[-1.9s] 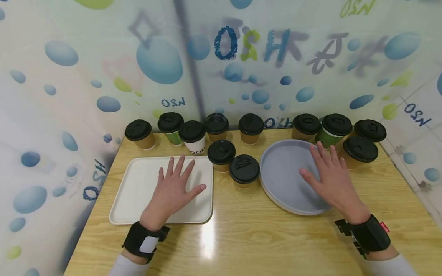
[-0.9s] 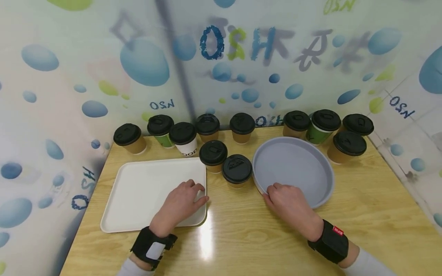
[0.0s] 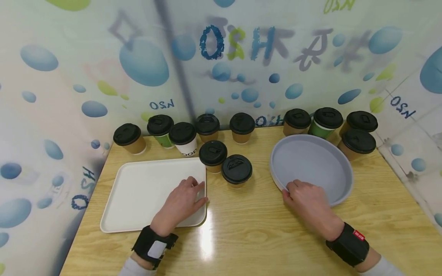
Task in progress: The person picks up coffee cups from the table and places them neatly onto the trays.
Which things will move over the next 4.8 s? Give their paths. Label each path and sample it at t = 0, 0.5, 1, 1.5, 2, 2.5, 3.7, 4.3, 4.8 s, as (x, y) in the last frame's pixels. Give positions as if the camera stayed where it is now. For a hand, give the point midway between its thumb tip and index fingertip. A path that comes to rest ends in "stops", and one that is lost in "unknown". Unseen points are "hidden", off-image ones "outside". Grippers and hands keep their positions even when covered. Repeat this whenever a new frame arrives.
white rectangular tray: (156, 194) (164, 192) (182, 190) stops
brown coffee cup with black lid: (237, 172) (237, 172) (237, 172) (241, 173) (240, 171) (243, 170) (211, 161) (212, 158) (215, 157)
left hand: (202, 193) (210, 198) (227, 195) (212, 185) (137, 173) (135, 181) stops
right hand: (286, 194) (276, 181) (255, 173) (245, 169) (242, 168) (243, 168) (210, 158) (212, 156) (214, 154)

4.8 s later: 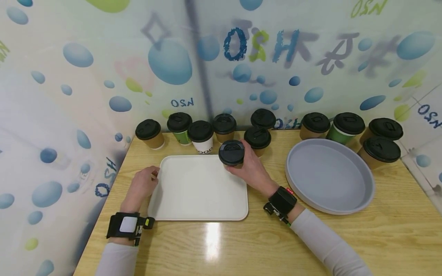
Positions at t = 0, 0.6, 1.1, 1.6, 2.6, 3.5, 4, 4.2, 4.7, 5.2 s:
brown coffee cup with black lid: (258, 141) (258, 141) (258, 141) (258, 141) (258, 141) (258, 142) (260, 141) (263, 142) (267, 154) (253, 177)
right hand: (231, 153) (233, 153) (240, 159) (237, 157) (266, 147) (257, 143) (257, 142) (259, 143) (263, 156) (247, 178)

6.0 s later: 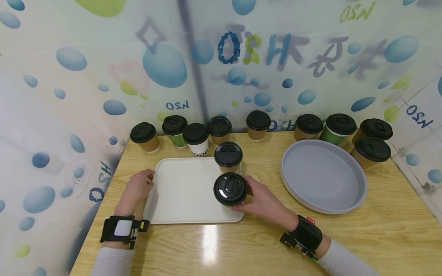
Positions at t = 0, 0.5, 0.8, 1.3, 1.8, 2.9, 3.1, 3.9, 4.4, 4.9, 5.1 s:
white rectangular tray: (195, 189) (195, 189) (195, 189) (195, 189) (195, 190) (209, 189) stops
brown coffee cup with black lid: (231, 190) (230, 191) (230, 191) (246, 191) stops
left hand: (149, 179) (149, 179) (149, 179) (149, 179) (148, 179) (153, 170) (137, 150) (136, 133) (137, 138) (133, 138) (131, 137)
right hand: (230, 193) (230, 193) (230, 193) (246, 189) (240, 186) (253, 185) stops

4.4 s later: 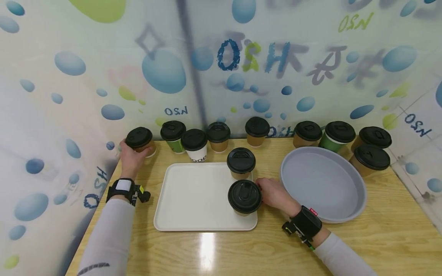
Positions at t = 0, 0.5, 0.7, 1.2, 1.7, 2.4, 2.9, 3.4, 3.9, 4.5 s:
brown coffee cup with black lid: (142, 142) (137, 142) (135, 142) (130, 143) (154, 153) (206, 169) (213, 170) stops
left hand: (135, 143) (131, 142) (129, 142) (125, 144) (149, 156) (201, 170) (207, 170) (208, 171) (206, 170) (189, 168)

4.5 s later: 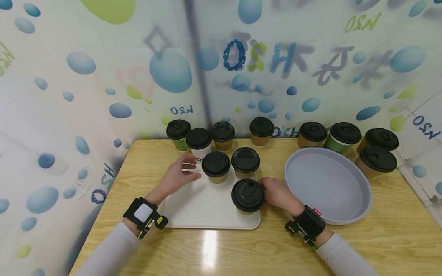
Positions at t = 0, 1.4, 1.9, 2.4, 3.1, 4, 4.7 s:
green coffee cup with black lid: (180, 136) (179, 136) (179, 136) (167, 136) (164, 149) (180, 169) (185, 173)
left hand: (194, 166) (173, 136) (174, 137) (162, 138) (159, 151) (174, 171) (180, 175)

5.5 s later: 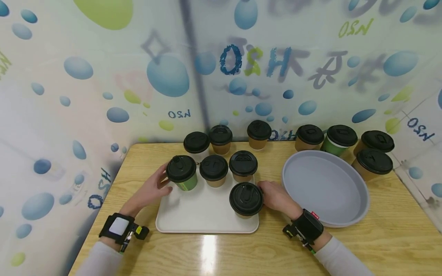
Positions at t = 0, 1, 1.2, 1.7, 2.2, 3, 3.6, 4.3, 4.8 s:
white printed coffee cup with black lid: (197, 147) (197, 147) (197, 147) (198, 147) (188, 144) (147, 148) (136, 153) (169, 174) (185, 192)
left hand: (170, 173) (181, 151) (186, 151) (193, 149) (182, 144) (141, 149) (134, 156) (163, 178) (181, 193)

